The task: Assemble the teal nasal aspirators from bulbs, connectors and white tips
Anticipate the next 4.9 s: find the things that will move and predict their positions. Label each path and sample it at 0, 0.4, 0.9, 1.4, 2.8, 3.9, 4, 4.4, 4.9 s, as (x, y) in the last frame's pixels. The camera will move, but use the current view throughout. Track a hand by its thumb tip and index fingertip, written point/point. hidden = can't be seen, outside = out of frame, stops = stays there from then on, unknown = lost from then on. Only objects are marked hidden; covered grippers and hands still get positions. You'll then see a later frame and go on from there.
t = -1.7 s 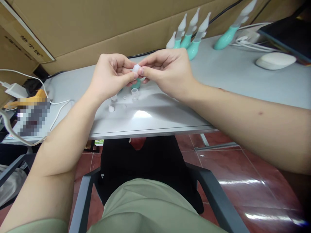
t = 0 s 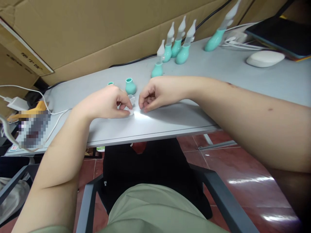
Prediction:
white aspirator tip: (161, 49) (161, 49) (161, 49) (156, 49) (153, 58) (149, 58) (147, 68) (141, 71) (141, 75)
teal aspirator bulb: (157, 71) (157, 72) (157, 72) (136, 80) (134, 80) (149, 87) stops
clear plastic connector: (159, 60) (159, 60) (159, 59) (144, 64) (162, 65) (149, 77) (143, 84) (136, 82) (137, 82)
left hand: (127, 112)/(130, 113) (134, 99)/(130, 103) (127, 74)/(120, 81) (135, 84)/(136, 70) (141, 88)/(128, 53) (142, 86)/(135, 80) (145, 86)/(136, 84) (144, 87)/(134, 83) (143, 90)/(136, 86)
right hand: (143, 112)/(143, 111) (137, 88)/(147, 86) (148, 66)/(164, 60) (134, 60)/(143, 61) (129, 73)/(143, 71) (127, 60)/(137, 76) (127, 77)/(131, 81) (132, 80)/(137, 73) (131, 74)/(136, 76)

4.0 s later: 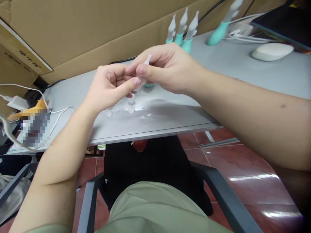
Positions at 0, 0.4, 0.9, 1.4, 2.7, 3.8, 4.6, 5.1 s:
white aspirator tip: (146, 63) (141, 67) (140, 71) (153, 75) (156, 101) stops
clear plastic connector: (142, 80) (136, 79) (137, 79) (130, 68) (132, 73) (132, 72) (126, 71) (132, 76)
left hand: (144, 82)/(136, 81) (144, 83)/(134, 80) (143, 86)/(136, 83) (137, 74)/(131, 71) (137, 81)/(134, 68) (138, 80)/(133, 67) (132, 74)/(126, 63) (139, 82)/(129, 60)
right hand: (125, 72)/(131, 77) (131, 76)/(137, 68) (130, 69)/(136, 72) (144, 79)/(145, 78) (133, 76)/(140, 75) (129, 74)/(140, 71) (151, 76)/(156, 74) (156, 79)/(156, 78)

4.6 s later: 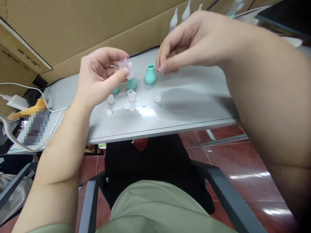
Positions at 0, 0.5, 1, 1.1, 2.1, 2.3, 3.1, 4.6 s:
white aspirator tip: (157, 98) (157, 98) (157, 98) (157, 98) (157, 98) (155, 94) (131, 67) (134, 63)
clear plastic connector: (126, 68) (132, 74) (143, 82) (145, 81) (151, 89) stops
left hand: (132, 71)/(125, 60) (139, 79)/(129, 57) (139, 80)/(130, 36) (140, 79)/(128, 36) (141, 77)/(132, 62) (144, 78)/(133, 64) (135, 67)/(129, 62) (133, 59)/(126, 60)
right hand: (152, 73)/(157, 70) (157, 77)/(157, 75) (142, 81)/(137, 78) (147, 79)/(141, 77) (162, 101)/(156, 94) (150, 95)/(153, 90) (119, 78)/(142, 59) (127, 67)/(136, 69)

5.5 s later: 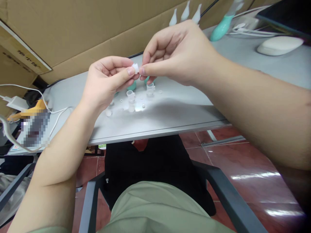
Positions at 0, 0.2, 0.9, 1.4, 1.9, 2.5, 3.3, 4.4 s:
white aspirator tip: (109, 113) (109, 113) (109, 113) (109, 113) (109, 113) (109, 103) (109, 71) (112, 75)
white aspirator tip: (135, 68) (140, 80) (155, 104) (152, 104) stops
left hand: (137, 68)/(129, 67) (144, 79)/(136, 79) (149, 103)/(154, 106) (137, 78)/(138, 70) (112, 118)/(109, 110) (111, 108)/(107, 106) (110, 78)/(105, 77) (111, 79)/(104, 79)
right hand: (127, 78)/(144, 66) (158, 81)/(147, 80) (171, 97)/(164, 102) (165, 90)/(162, 88) (105, 101)/(119, 91) (125, 101)/(127, 110) (112, 68)/(113, 67) (108, 72)/(107, 71)

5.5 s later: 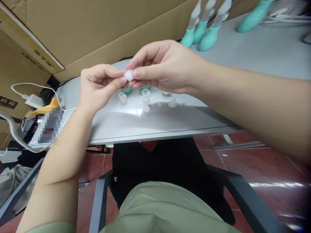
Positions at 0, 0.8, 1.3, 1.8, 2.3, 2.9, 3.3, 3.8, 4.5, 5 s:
white aspirator tip: (129, 76) (123, 90) (123, 111) stops
clear plastic connector: (122, 98) (122, 98) (122, 98) (123, 98) (123, 95) (127, 82) (127, 81) (128, 82) stops
left hand: (128, 81)/(121, 77) (124, 94)/(120, 86) (124, 111)/(125, 107) (122, 101)/(120, 100) (121, 97)/(120, 99) (131, 83)/(122, 85) (130, 80)/(124, 85) (132, 82)/(125, 87) (130, 77)/(128, 80) (129, 87)/(126, 82)
right hand: (122, 77)/(129, 70) (126, 85)/(123, 91) (133, 99)/(138, 103) (135, 94)/(139, 102) (135, 95)/(137, 102) (129, 82)/(131, 83) (128, 84)/(134, 82) (130, 84)/(134, 82) (124, 86)/(132, 75) (128, 84)/(134, 74)

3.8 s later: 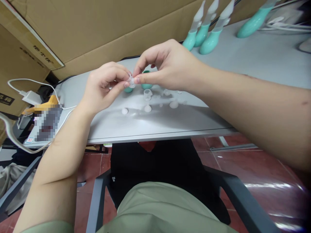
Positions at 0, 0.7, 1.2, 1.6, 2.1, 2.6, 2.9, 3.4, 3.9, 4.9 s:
clear plastic connector: (131, 81) (134, 79) (135, 79) (133, 75) (140, 60) (138, 67) (137, 66) (136, 72) (135, 72) (134, 76)
teal aspirator bulb: (128, 89) (128, 89) (128, 89) (128, 89) (128, 89) (126, 81) (127, 85) (127, 88) (126, 87) (123, 90)
left hand: (134, 81)/(127, 86) (133, 77)/(130, 80) (132, 87)/(128, 82) (133, 79)/(126, 76) (130, 77)/(120, 66) (136, 79)/(128, 82) (138, 76)/(133, 88) (137, 73)/(131, 91) (140, 74)/(130, 90) (138, 82)/(129, 94)
right hand: (132, 83)/(136, 81) (127, 85)/(135, 74) (134, 83)/(137, 74) (121, 85)/(130, 68) (134, 60)/(136, 54) (137, 60)/(137, 59) (130, 62)/(136, 58) (137, 74)/(136, 69) (130, 76)/(140, 74) (128, 83)/(131, 80)

